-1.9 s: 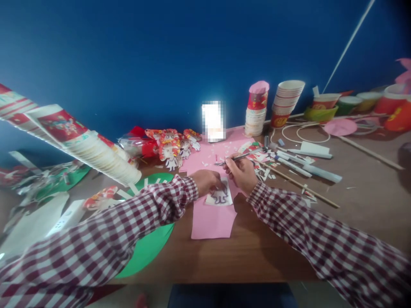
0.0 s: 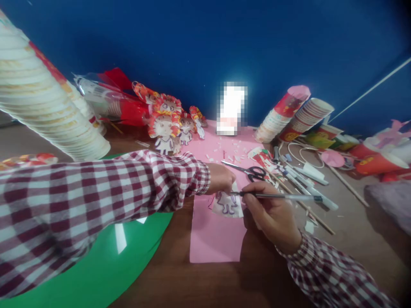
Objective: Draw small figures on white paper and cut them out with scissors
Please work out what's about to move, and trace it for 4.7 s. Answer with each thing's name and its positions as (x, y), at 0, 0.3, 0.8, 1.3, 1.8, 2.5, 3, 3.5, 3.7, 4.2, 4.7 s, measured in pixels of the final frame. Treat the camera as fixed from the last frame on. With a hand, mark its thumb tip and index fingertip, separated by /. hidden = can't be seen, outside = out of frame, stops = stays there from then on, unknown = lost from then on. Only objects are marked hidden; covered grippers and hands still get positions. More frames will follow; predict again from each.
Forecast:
clear pen with black grip: (276, 196) (268, 204) (284, 190) (267, 153) (247, 158) (239, 167) (240, 164) (238, 167) stops
small white paper with drawn figure: (227, 203) (226, 203) (226, 202) (234, 195) (231, 192) (228, 198) stops
left hand: (226, 191)/(225, 195) (225, 192)/(224, 191) (230, 193)/(224, 193) (236, 208)/(228, 201) (246, 216)/(234, 192) (244, 217)/(233, 196) (245, 219)/(232, 197) (245, 220)/(233, 197) (245, 219)/(234, 196) (243, 221)/(233, 197) (244, 222)/(232, 199)
right hand: (247, 196)/(244, 192) (238, 200)/(238, 198) (255, 188)/(256, 187) (249, 159)/(248, 161) (235, 167)/(234, 168) (227, 176)/(227, 177) (229, 174)/(228, 175) (226, 176)/(226, 177) stops

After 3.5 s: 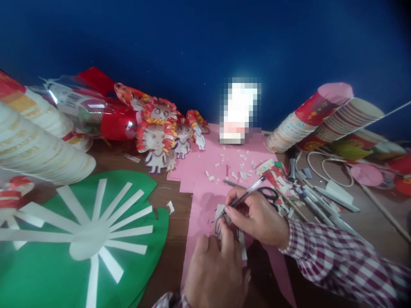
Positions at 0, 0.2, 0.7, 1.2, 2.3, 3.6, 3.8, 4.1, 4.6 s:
clear pen with black grip: (243, 197) (242, 196) (242, 195) (240, 195) (235, 196) (239, 190) (246, 194) (279, 221) outside
small white paper with drawn figure: (231, 229) (230, 229) (230, 229) (230, 229) (230, 233) (230, 228) (230, 227) (230, 227) (237, 250)
left hand: (249, 266)/(237, 229) (249, 265)/(237, 229) (247, 267)/(236, 229) (248, 268)/(235, 232) (247, 267)/(235, 232) (246, 262)/(234, 224) (245, 264)/(234, 225) (239, 262)/(235, 228) (236, 247)/(240, 221)
right hand: (228, 208)/(228, 210) (227, 209)/(227, 210) (228, 208)/(228, 208) (226, 210)/(225, 211) (223, 214)/(221, 214) (226, 201)/(226, 202) (234, 198)/(234, 201) (260, 224)/(258, 228) outside

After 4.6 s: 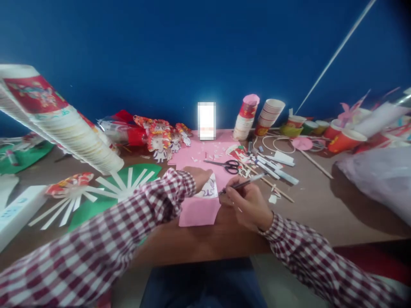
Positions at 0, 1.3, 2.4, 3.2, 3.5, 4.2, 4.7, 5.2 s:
clear pen with black grip: (242, 184) (232, 178) (235, 175) (228, 184) (224, 186) stops
left hand: (205, 182)/(210, 175) (201, 180)/(208, 178) (205, 183)/(211, 183) (202, 189)/(211, 187) stops
right hand: (227, 188)/(227, 189) (218, 177)/(219, 176) (224, 174)/(222, 172) (219, 179)/(214, 173) (216, 180)/(211, 177) stops

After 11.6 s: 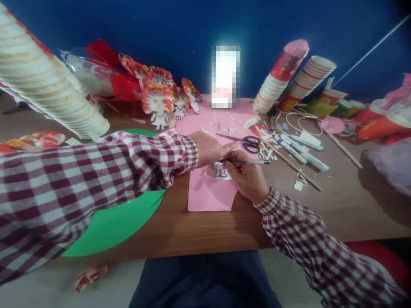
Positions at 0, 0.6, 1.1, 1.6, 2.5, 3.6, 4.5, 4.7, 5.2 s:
clear pen with black grip: (244, 162) (242, 167) (274, 177) (233, 145) (227, 145) stops
small white paper with drawn figure: (220, 170) (218, 170) (220, 166) (224, 167) (221, 162) stops
left hand: (233, 152)/(226, 149) (223, 154)/(233, 142) (222, 156)/(224, 148) (212, 158)/(219, 160) (240, 191)/(236, 170) (252, 198)/(227, 170) (248, 196)/(228, 168) (248, 195)/(228, 168) (246, 192)/(227, 170)
right hand: (226, 163)/(222, 160) (225, 165)/(220, 162) (256, 157)/(250, 150) (223, 152)/(223, 146) (220, 158)/(218, 143) stops

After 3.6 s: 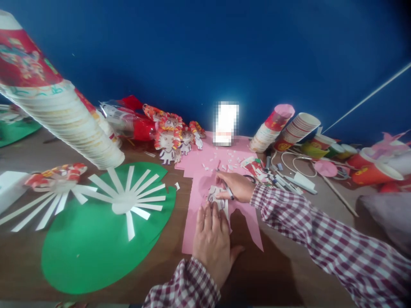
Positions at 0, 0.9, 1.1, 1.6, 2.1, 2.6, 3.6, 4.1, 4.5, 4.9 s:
clear pen with black grip: (226, 186) (225, 185) (226, 185) (226, 184) (226, 185) (226, 185) (226, 184) (226, 184) (227, 184) (238, 168)
left hand: (244, 245)/(223, 210) (241, 242)/(224, 208) (241, 241)/(224, 208) (239, 237)/(223, 211) (235, 237)/(221, 210) (235, 237)/(221, 211) (239, 238)/(222, 210) stops

